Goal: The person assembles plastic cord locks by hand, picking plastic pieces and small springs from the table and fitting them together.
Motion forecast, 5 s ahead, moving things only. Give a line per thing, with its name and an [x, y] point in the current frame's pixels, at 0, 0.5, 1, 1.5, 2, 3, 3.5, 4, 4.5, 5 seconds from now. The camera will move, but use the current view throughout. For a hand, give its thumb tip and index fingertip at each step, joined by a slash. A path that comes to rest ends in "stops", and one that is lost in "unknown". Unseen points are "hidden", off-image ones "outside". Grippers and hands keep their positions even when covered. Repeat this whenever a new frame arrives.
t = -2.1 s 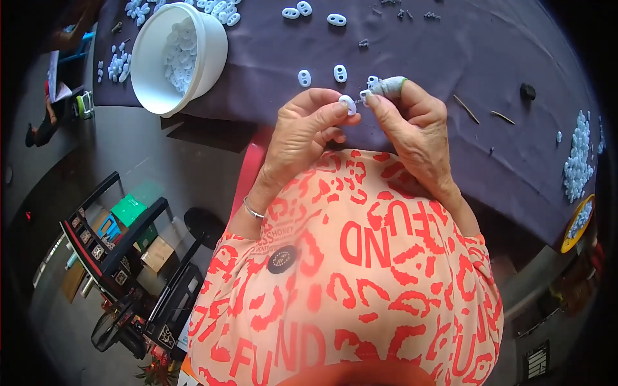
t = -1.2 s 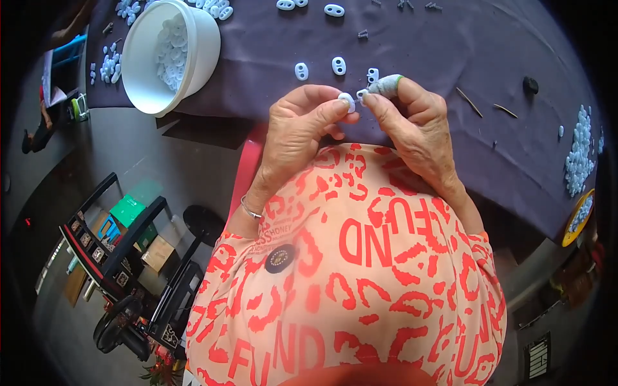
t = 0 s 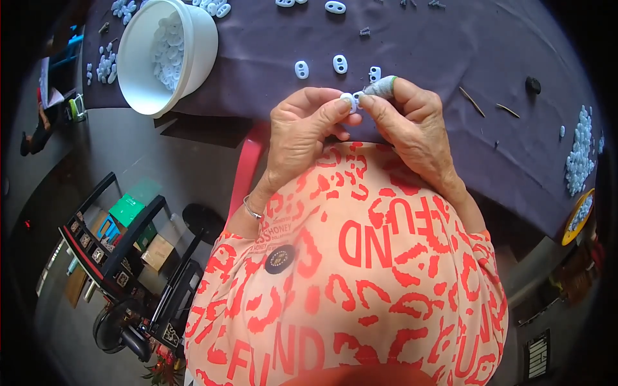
white oval cord lock housing: [349, 103] [349, 102] [347, 98] [346, 90] [354, 103] [351, 106] stops
small white cord lock plunger: [357, 97] [357, 98] [352, 95] [350, 86] [357, 101] hidden hidden hidden hidden hidden
left hand: [341, 98]/[342, 95] [342, 99]/[342, 94] [341, 97]/[340, 91] [326, 88]/[330, 84] [337, 96]/[345, 99] [339, 105]/[347, 107] stops
right hand: [367, 97]/[363, 104] [366, 97]/[363, 105] [360, 94]/[360, 102] [356, 99]/[363, 85] [354, 115]/[363, 101] [351, 115]/[367, 112] [347, 118]/[362, 117] [352, 120]/[366, 125] [347, 120]/[361, 117] [352, 120]/[364, 119]

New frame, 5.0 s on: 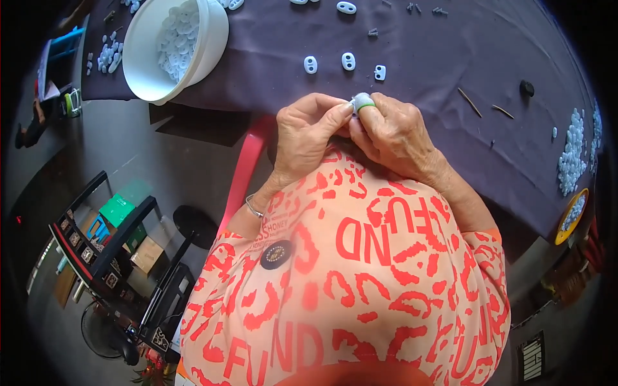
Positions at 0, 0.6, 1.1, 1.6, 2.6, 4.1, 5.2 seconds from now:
white oval cord lock housing: [353, 107] [353, 109] [358, 98] [343, 78] hidden hidden hidden
small white cord lock plunger: hidden [357, 107] [362, 95] [379, 71] [376, 89] [386, 82] [381, 74]
left hand: [346, 104]/[349, 107] [343, 104]/[348, 106] [349, 96]/[352, 101] [345, 77]/[338, 71] [369, 99]/[361, 96] [370, 86]/[368, 80] [366, 82]/[359, 72]
right hand: [355, 117]/[367, 117] [359, 118]/[367, 113] [368, 93]/[366, 99] [389, 69]/[384, 76] [383, 93]/[379, 96] [400, 77]/[387, 90] [391, 74]/[378, 70]

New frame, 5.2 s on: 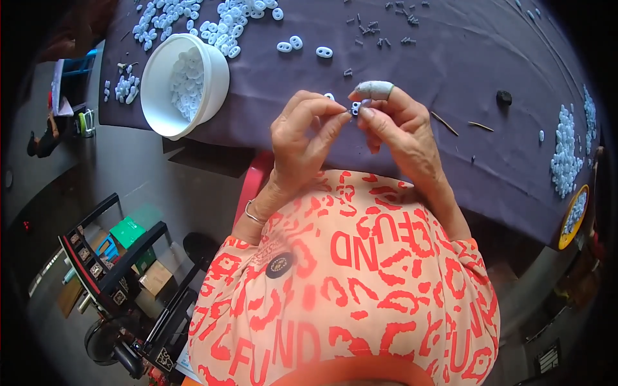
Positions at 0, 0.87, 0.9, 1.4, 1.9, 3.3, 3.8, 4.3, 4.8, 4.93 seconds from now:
small white cord lock plunger: [356, 109] [381, 106] [380, 105] [378, 108] [386, 111] [375, 115] [362, 127] stops
small metal spring: [349, 113] [307, 87] [306, 86] [285, 74] stops
small metal spring: [348, 71] [348, 71] [348, 71] [348, 71] [350, 67] [357, 110] [355, 129] [352, 133] [355, 129] [356, 128]
left hand: [345, 118]/[337, 110] [298, 77]/[292, 75] [296, 77]/[291, 75] [296, 80]/[288, 77] [343, 74]/[335, 70] [350, 113]/[341, 100] [350, 135]/[342, 118] [350, 140]/[341, 124] unknown
right hand: [363, 109]/[354, 106] [386, 101]/[377, 90] [386, 100]/[377, 89] [382, 107]/[376, 102] [385, 113]/[380, 107] [382, 119]/[376, 111] [370, 130]/[364, 126] [367, 136]/[363, 132] stops

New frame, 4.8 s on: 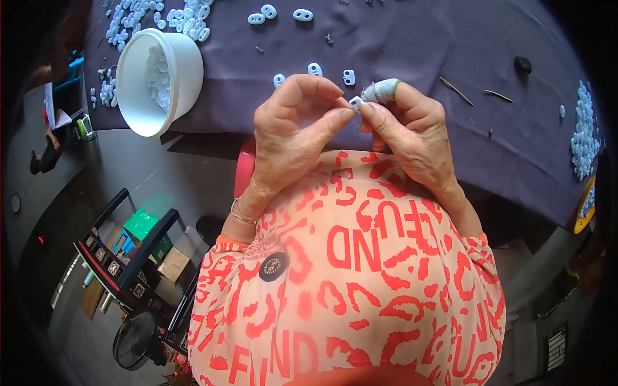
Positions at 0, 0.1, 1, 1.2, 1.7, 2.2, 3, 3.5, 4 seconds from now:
white oval cord lock housing: [315, 70] [315, 70] [315, 70] [315, 70] [315, 70] [315, 70] [315, 70] [320, 66] [337, 99]
small white cord lock plunger: [355, 103] [356, 103] [354, 100] [353, 96] [351, 100] [352, 99] [354, 99] [372, 87] [363, 95]
small metal spring: [347, 103] [348, 102] [344, 96] [346, 97] hidden hidden [344, 101] [361, 89] [354, 99]
right hand: [367, 105]/[360, 104] [367, 106]/[361, 103] [361, 103]/[356, 107] [361, 99]/[356, 104] [358, 102]/[354, 105] [359, 101]/[355, 108] [360, 99]/[357, 106] [376, 91]/[372, 95] [368, 97]/[366, 100]

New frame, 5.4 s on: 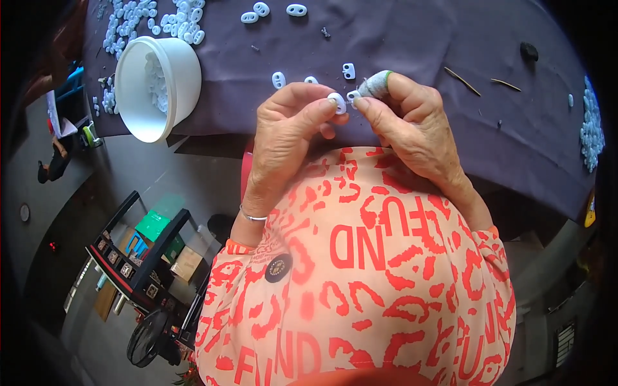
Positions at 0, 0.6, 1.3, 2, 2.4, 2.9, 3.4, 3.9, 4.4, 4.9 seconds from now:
small white cord lock plunger: [353, 97] [347, 103] [347, 103] [349, 102] [347, 99] [347, 98] [348, 103] [348, 100] [339, 93] [343, 96]
right hand: [359, 101]/[360, 104] [355, 103]/[355, 108] [357, 103]/[355, 109] [358, 101]/[357, 108] [355, 99]/[353, 103] [354, 99]/[353, 98] [356, 101]/[359, 106] [356, 100]/[357, 104] [341, 115]/[353, 98] [344, 111]/[356, 91]

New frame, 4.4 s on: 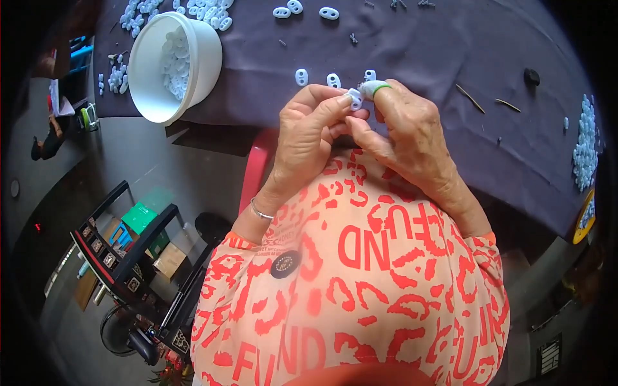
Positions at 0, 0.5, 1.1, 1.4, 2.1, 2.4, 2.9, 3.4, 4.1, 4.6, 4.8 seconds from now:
white oval cord lock housing: [353, 99] [359, 103] [362, 109] [360, 110] [362, 108] [359, 108] [358, 107] [356, 107] [159, 70] hidden hidden
small white cord lock plunger: [358, 96] [362, 101] [364, 107] [365, 107] [365, 106] hidden hidden hidden hidden hidden hidden
left hand: [339, 96]/[342, 95] [342, 100]/[346, 98] [349, 104]/[357, 108] [352, 110]/[358, 108] [352, 108]/[356, 105] [354, 108]/[358, 106] [351, 107]/[356, 108] [350, 106]/[354, 109] [157, 71]/[147, 69] [344, 93]/[338, 84] [337, 94]/[331, 85]
right hand: [358, 118]/[371, 103] [361, 115]/[374, 97] [365, 118]/[379, 117] [362, 122]/[377, 123] [364, 117]/[378, 117] [362, 121]/[375, 120] [360, 122]/[371, 118] [358, 122]/[369, 119] [387, 78]/[391, 68] [359, 40]/[368, 37] [358, 40]/[364, 36]

